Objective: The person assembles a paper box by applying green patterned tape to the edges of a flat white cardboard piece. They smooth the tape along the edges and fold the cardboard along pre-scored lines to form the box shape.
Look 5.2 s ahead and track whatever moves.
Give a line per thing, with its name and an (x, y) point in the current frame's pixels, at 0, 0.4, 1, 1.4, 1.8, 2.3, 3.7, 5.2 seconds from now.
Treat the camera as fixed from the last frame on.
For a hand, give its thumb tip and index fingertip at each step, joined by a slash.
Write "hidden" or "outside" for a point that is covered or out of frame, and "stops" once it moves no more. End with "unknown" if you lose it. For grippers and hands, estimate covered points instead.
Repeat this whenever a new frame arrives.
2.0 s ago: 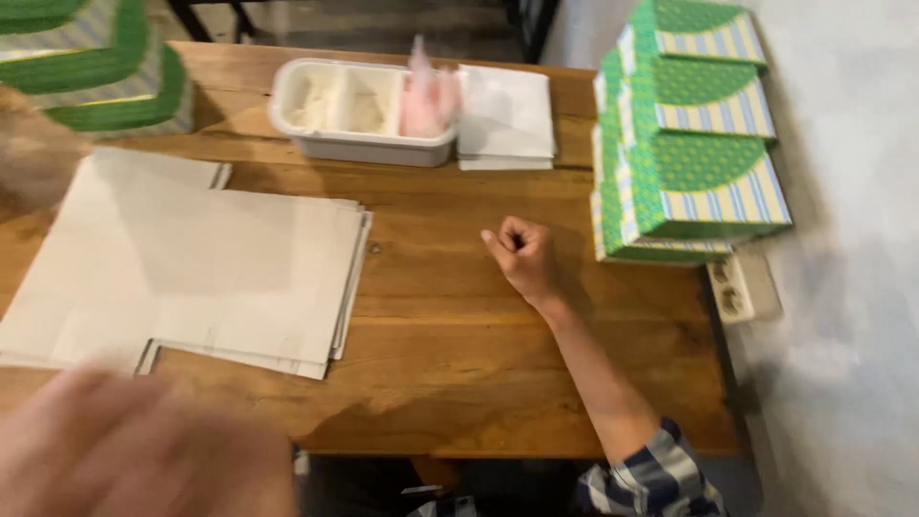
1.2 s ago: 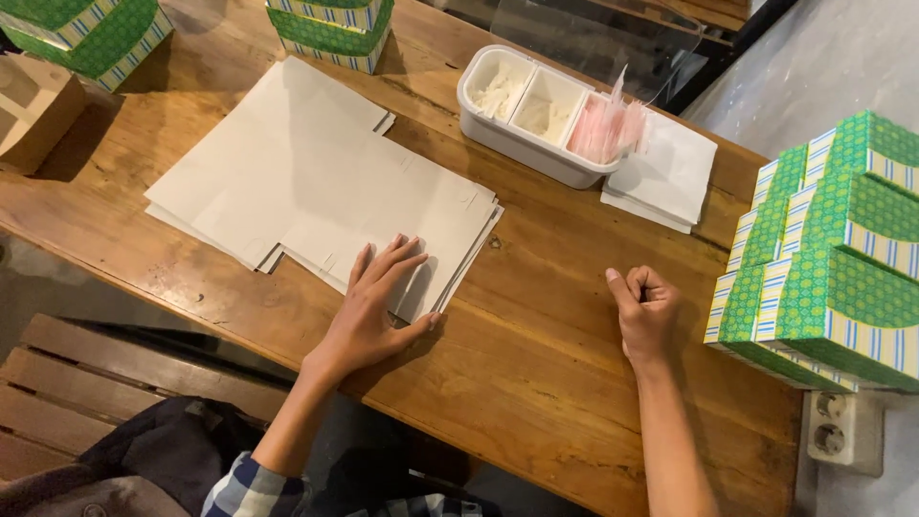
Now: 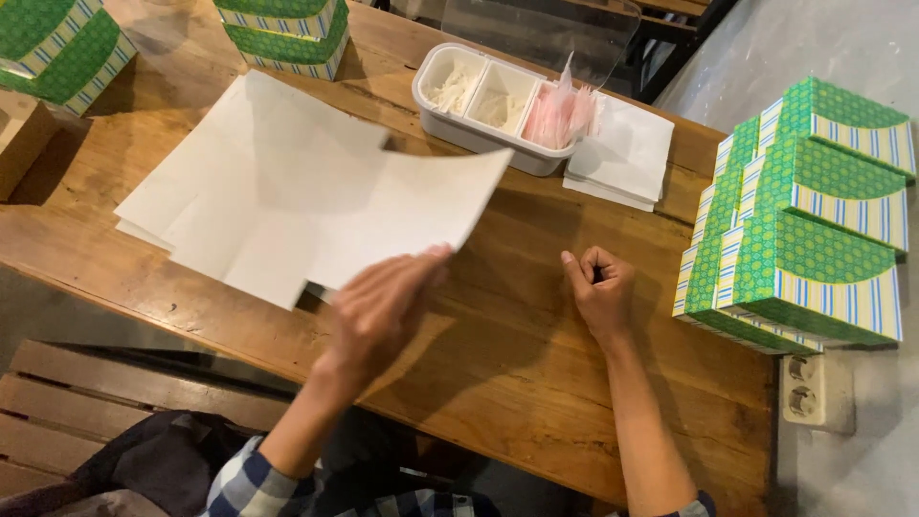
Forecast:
flat box blank, white inside and green patterned outside: (309, 201) (419, 255) (478, 262) (490, 267) (489, 270) (492, 270) (516, 265) (518, 263)
left hand: (439, 276)/(448, 258) (567, 340)/(584, 322) (556, 327)/(554, 261) (523, 261)/(511, 207) (518, 253)/(495, 198) (516, 254)/(495, 198) (424, 173)/(414, 164) (418, 142)/(369, 163)
right hand: (567, 253)/(587, 285) (575, 260)/(582, 284) (596, 261)/(605, 234) (552, 269)/(560, 231) (581, 261)/(611, 233) (529, 281)/(545, 239) (584, 266)/(605, 234) (583, 267)/(605, 235)

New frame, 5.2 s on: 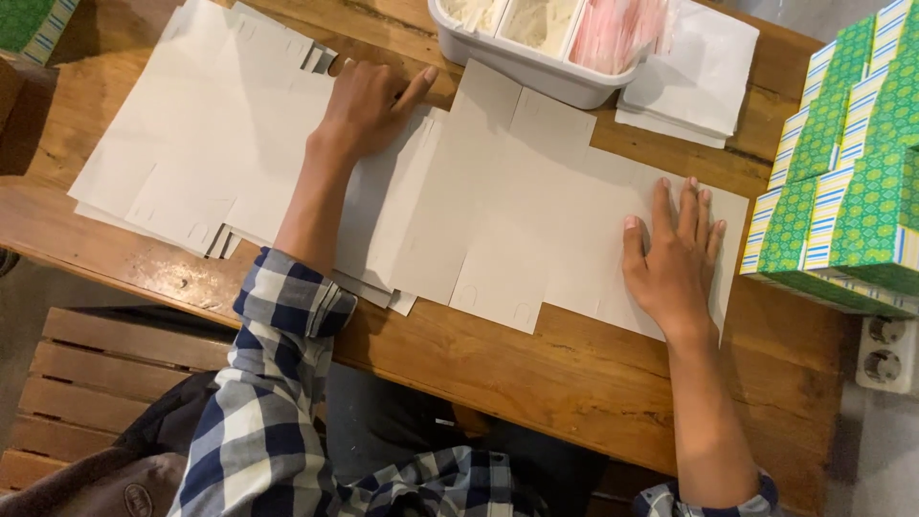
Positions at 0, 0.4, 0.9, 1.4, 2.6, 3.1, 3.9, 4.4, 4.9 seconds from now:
flat box blank, white inside and green patterned outside: (553, 215) (549, 223) (537, 282) (540, 313) (497, 274) (509, 276) (511, 273) (493, 272) (483, 279)
left hand: (434, 74)/(376, 105) (389, 46)/(363, 89) (487, 152)/(479, 112) (498, 222)/(488, 158) (413, 82)/(403, 72) (515, 355)/(513, 294) (564, 359)/(548, 292) (516, 316)/(487, 249) (601, 374)/(602, 306)
right hand: (634, 223)/(661, 182) (630, 231)/(657, 188) (618, 292)/(651, 249) (619, 325)/(654, 285) (518, 327)/(549, 276) (527, 327)/(553, 279) (628, 353)/(659, 311) (628, 356)/(680, 327) (644, 366)/(660, 337)

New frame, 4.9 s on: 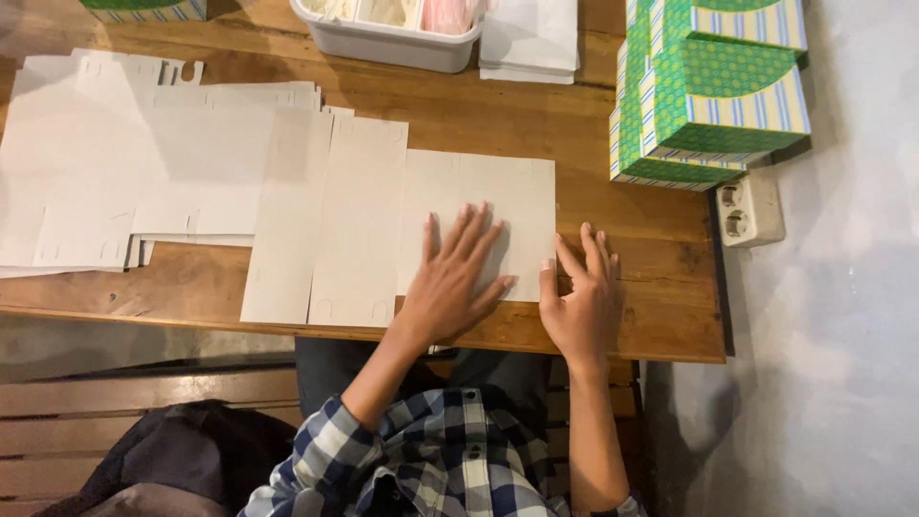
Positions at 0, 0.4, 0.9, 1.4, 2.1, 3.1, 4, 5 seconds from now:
flat box blank, white inside and green patterned outside: (395, 223) (391, 237) (387, 245) stops
left hand: (513, 278)/(500, 221) (512, 298)/(501, 241) (516, 309)/(496, 251) (517, 304)/(521, 252) (517, 302)/(510, 252) (515, 271)/(520, 229) (509, 281)/(516, 237) (509, 280)/(518, 237)
right hand: (545, 262)/(554, 236) (541, 272)/(556, 241) (540, 283)/(552, 257) (543, 282)/(545, 250) (512, 285)/(512, 246) (520, 292)/(519, 267) (519, 298)/(534, 303) (523, 220)/(542, 221)

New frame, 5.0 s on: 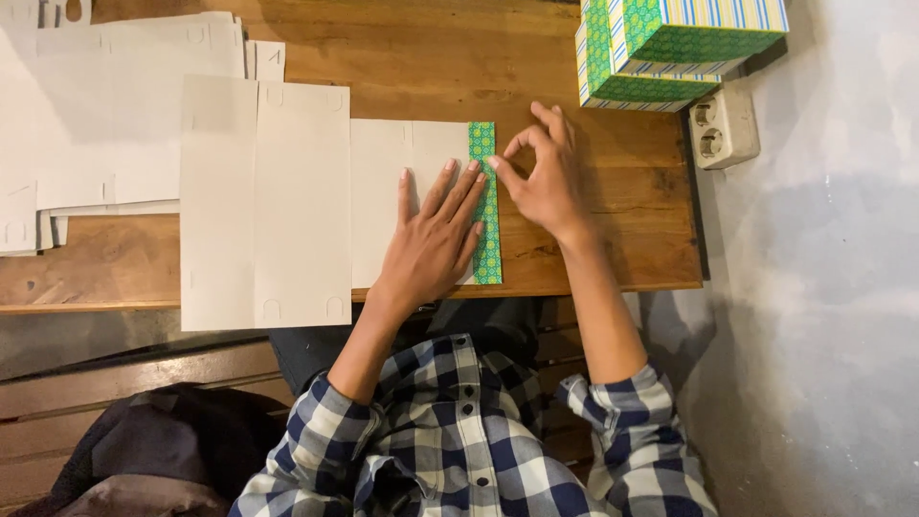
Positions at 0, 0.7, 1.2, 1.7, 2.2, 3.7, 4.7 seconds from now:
left hand: (480, 226)/(486, 178) (477, 227)/(486, 180) (479, 246)/(489, 177) (478, 251)/(481, 205) stops
right hand: (490, 159)/(511, 159) (491, 200)/(509, 197) (494, 255)/(513, 250) (494, 248)/(518, 251) (491, 234)/(516, 234) (494, 256)/(514, 244) (489, 197)/(513, 188)

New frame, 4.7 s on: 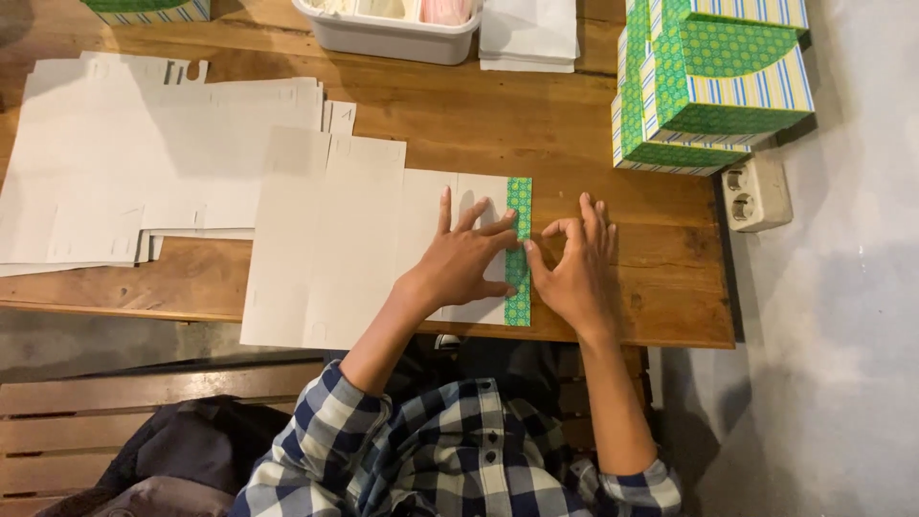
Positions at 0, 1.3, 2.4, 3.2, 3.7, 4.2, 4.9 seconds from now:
left hand: (510, 292)/(516, 251) (324, 303)/(331, 264) (521, 297)/(531, 244) (518, 298)/(529, 243) (513, 297)/(527, 228) (524, 296)/(523, 228) (525, 299)/(525, 227)
right hand: (524, 245)/(547, 238) (577, 271)/(581, 243) (548, 235)/(552, 231) (546, 257)/(534, 229) (527, 267)/(528, 235) (531, 273)/(548, 247) (535, 220)/(563, 208)

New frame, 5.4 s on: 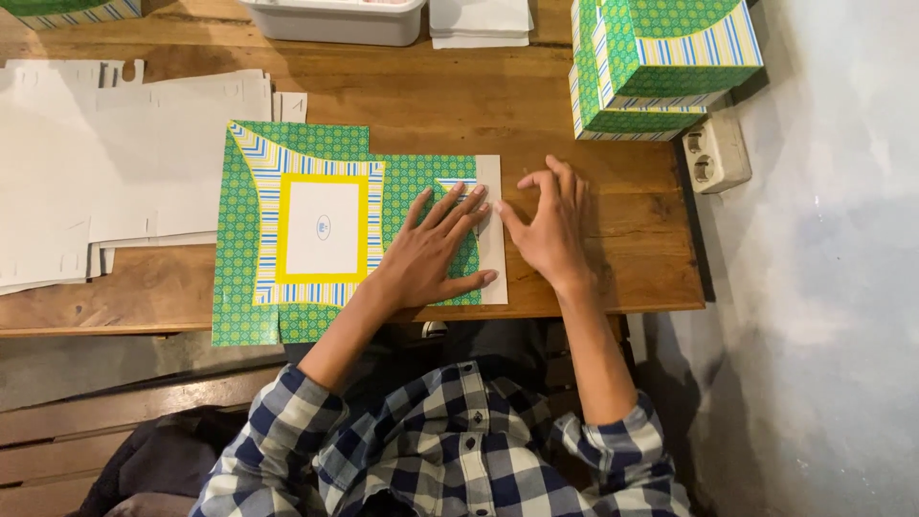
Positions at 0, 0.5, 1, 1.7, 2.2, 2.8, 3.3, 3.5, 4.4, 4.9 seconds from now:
flat box blank, white inside and green patterned outside: (363, 230) (362, 230) (364, 232) (364, 230) (362, 230) (364, 228) (360, 242) (362, 245) (445, 81) (462, 156)
left hand: (496, 278)/(491, 207) (495, 277)/(489, 207) (495, 277)/(490, 207) (496, 278)/(491, 206) (494, 277)/(490, 208) (480, 276)/(473, 201) (319, 348)/(333, 309) (284, 337)/(300, 315) unknown
right hand: (498, 205)/(524, 190) (496, 266)/(523, 251) (498, 248)/(525, 233) (499, 195)/(523, 182) (499, 258)/(520, 241) (500, 202)/(513, 169) (525, 223)/(509, 224) (522, 244)/(527, 211) (459, 276)/(472, 260) (458, 299)/(474, 269)

